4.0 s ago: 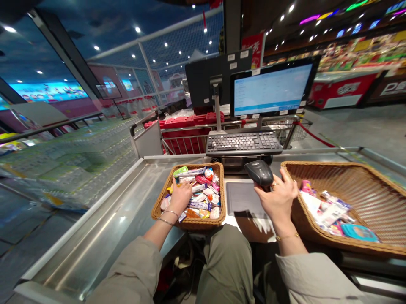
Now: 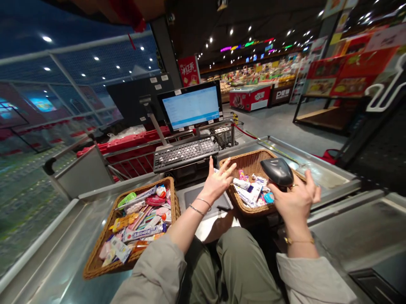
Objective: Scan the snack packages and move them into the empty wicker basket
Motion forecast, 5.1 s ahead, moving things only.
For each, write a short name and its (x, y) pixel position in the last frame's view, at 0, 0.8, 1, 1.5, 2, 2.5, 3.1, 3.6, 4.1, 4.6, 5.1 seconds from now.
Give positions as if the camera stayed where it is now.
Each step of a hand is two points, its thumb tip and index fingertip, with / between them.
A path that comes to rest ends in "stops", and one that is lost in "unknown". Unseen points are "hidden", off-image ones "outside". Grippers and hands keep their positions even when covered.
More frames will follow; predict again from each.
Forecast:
black handheld barcode scanner: (277, 172) (272, 173) (261, 172) (231, 172) (204, 176) (195, 181) stops
long white and blue snack bar: (241, 184) (262, 201) stops
long white and blue snack bar: (143, 232) (143, 232) (143, 232) (143, 232) (143, 232) (143, 232) (143, 232) (141, 222) (146, 223) (148, 223) (147, 219)
left hand: (232, 178)/(231, 180) (227, 181)/(233, 171) (220, 186)/(223, 174) (184, 196)/(183, 182) (156, 204)/(156, 191) (149, 235)/(153, 226) (146, 235)/(147, 235) (146, 225)/(147, 224) (147, 218)/(149, 213) (152, 231)/(151, 228) (145, 224)/(147, 221)
right hand: (269, 180)/(281, 172) (265, 182)/(273, 177) (255, 180)/(262, 175) (227, 181)/(232, 175) (201, 186)/(206, 183) (194, 191)/(198, 187) stops

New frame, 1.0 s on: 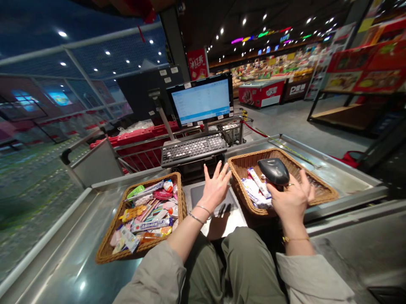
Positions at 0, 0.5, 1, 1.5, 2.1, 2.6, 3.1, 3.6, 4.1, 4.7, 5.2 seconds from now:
black handheld barcode scanner: (274, 172) (241, 170) (213, 173) (203, 178) (204, 179) (205, 179) (207, 178) (206, 179) (205, 179) (195, 186) (193, 190)
long white and blue snack bar: (151, 225) (151, 225) (151, 225) (151, 225) (151, 225) (149, 214) (154, 215) (156, 216) (155, 212) (169, 184) (178, 179)
left hand: (228, 183)/(232, 172) (191, 192)/(191, 178) (163, 197)/(163, 185) (156, 227)/(159, 219) (153, 227)/(154, 227) (154, 218)/(154, 217) (155, 211)/(157, 205) (159, 224)/(158, 221) (153, 216)/(155, 214) (165, 193)/(166, 189) (174, 187)/(174, 184)
right hand: (267, 180)/(274, 175) (236, 179)/(242, 174) (209, 183)/(215, 180) (201, 187)/(206, 184) (202, 188)/(207, 184) (202, 188)/(207, 184) (204, 188)/(209, 184) (204, 189)/(208, 185) (203, 190)/(207, 187) (198, 196)/(199, 193) (197, 198)/(198, 196)

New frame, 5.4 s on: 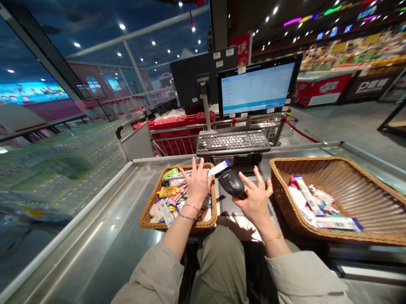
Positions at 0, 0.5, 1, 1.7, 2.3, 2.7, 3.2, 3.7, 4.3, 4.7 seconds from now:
black handheld barcode scanner: (232, 183) (239, 179) (289, 166) (399, 178) (374, 177) (324, 167) (262, 162) (239, 167) stops
long white and blue snack bar: (218, 169) (222, 167) (253, 164) (313, 183) (303, 201) stops
left hand: (211, 176)/(210, 172) (215, 174)/(214, 171) (244, 171)/(243, 167) (299, 178)/(302, 175) (288, 181)/(293, 169) (254, 181)/(255, 169) (203, 179)/(204, 168) (171, 189)/(173, 181) (166, 200)/(165, 187) (167, 195)/(166, 185)
right hand: (236, 193)/(236, 192) (240, 189)/(242, 188) (283, 177)/(289, 176) (379, 188)/(390, 190) (355, 185)/(367, 187) (313, 177)/(322, 177) (256, 172)/(262, 170) (236, 176)/(241, 177) stops

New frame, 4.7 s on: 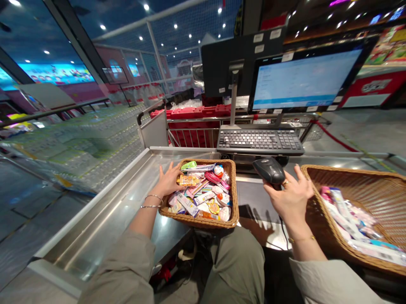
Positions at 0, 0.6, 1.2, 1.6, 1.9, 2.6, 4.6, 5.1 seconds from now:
black handheld barcode scanner: (269, 171) (269, 173) (263, 179) (259, 183) (259, 184) (273, 179) outside (398, 192)
yellow-orange snack pouch: (188, 180) (219, 171) (239, 166) (242, 165) (243, 164) (248, 163) (384, 232) (384, 232)
left hand: (185, 187)/(184, 176) (212, 176)/(215, 164) (231, 172)/(234, 157) (234, 171)/(237, 157) (236, 171)/(238, 156) (241, 170)/(244, 155) (333, 194)/(337, 175) (286, 191)/(286, 175)
right hand: (265, 180)/(270, 181) (270, 184)/(273, 182) (268, 191)/(269, 188) (266, 193)/(265, 186) (266, 194)/(264, 188) (278, 192)/(279, 190) outside (381, 202)/(387, 204)

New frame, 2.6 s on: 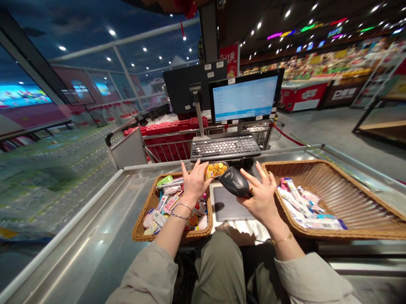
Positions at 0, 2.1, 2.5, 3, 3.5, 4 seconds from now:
black handheld barcode scanner: (235, 182) (360, 185) (313, 175) (262, 170) (238, 174) (239, 174)
yellow-orange snack pouch: (216, 170) (323, 208) stops
left hand: (211, 177)/(210, 164) (281, 185)/(281, 169) (248, 190)/(247, 175) (194, 185)/(194, 173) (183, 193)/(187, 184) (188, 192)/(191, 193)
right hand: (240, 192)/(240, 190) (344, 193)/(353, 194) (305, 185)/(310, 185) (258, 180)/(264, 179) (236, 182)/(242, 182) (237, 184)/(241, 182)

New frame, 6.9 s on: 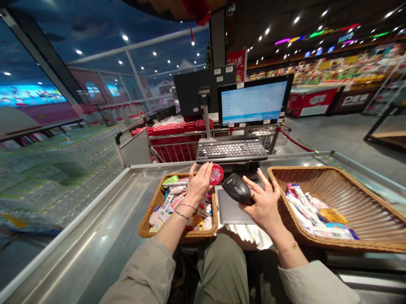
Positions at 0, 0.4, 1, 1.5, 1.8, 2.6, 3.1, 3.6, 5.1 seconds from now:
black handheld barcode scanner: (237, 188) (237, 189) (240, 190) (247, 192) (255, 193) (315, 189) (370, 199) hidden (252, 183)
round red snack cup: (215, 175) (217, 175) (219, 175) (224, 173) (227, 172) (265, 177) (302, 180) (310, 194) (310, 194)
left hand: (210, 180)/(213, 163) (212, 180)/(215, 163) (215, 182)/(217, 163) (221, 181)/(222, 161) (225, 181)/(227, 160) (266, 183)/(270, 163) (296, 187)/(306, 170) (286, 196)/(288, 176) (184, 203)/(176, 199)
right hand: (242, 198)/(241, 195) (242, 199)/(242, 196) (245, 200)/(244, 197) (253, 202)/(252, 198) (260, 204)/(258, 198) (309, 201)/(318, 194) (355, 208)/(367, 208) unknown

